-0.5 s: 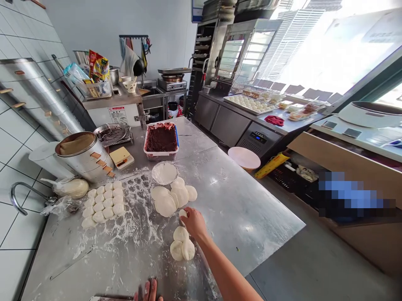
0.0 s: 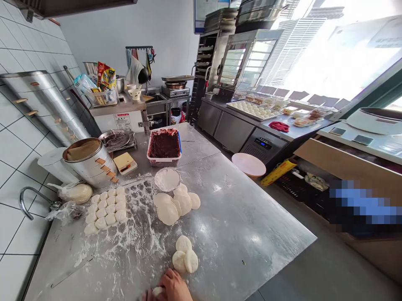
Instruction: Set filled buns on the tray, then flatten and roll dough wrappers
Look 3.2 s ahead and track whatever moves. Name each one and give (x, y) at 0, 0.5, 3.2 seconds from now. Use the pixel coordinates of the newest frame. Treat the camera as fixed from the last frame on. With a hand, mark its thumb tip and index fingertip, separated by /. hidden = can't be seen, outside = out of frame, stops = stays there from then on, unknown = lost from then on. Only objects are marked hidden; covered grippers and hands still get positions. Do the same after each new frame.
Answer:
white dough disc: (158, 291) outside (182, 203)
white dough disc: (191, 261) (191, 261) (170, 298)
right hand: (166, 299)/(162, 294) (172, 299)/(165, 298) (174, 300)/(166, 292)

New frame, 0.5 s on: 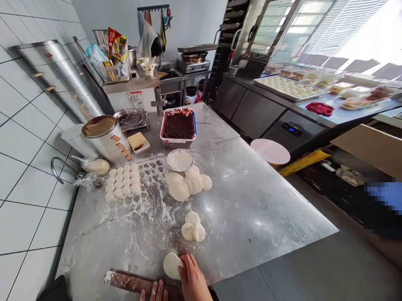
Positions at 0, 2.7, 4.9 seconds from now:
wooden rolling pin: (148, 287) (158, 264) hidden
white dough disc: (173, 265) (194, 184) (194, 184)
white dough disc: (199, 232) (178, 259) (181, 204)
white dough disc: (187, 232) (187, 232) (188, 243)
left hand: (168, 285)/(174, 277) (174, 262)/(171, 244) unknown
right hand: (180, 260)/(174, 259) (182, 262)/(175, 254) (191, 250)/(184, 248)

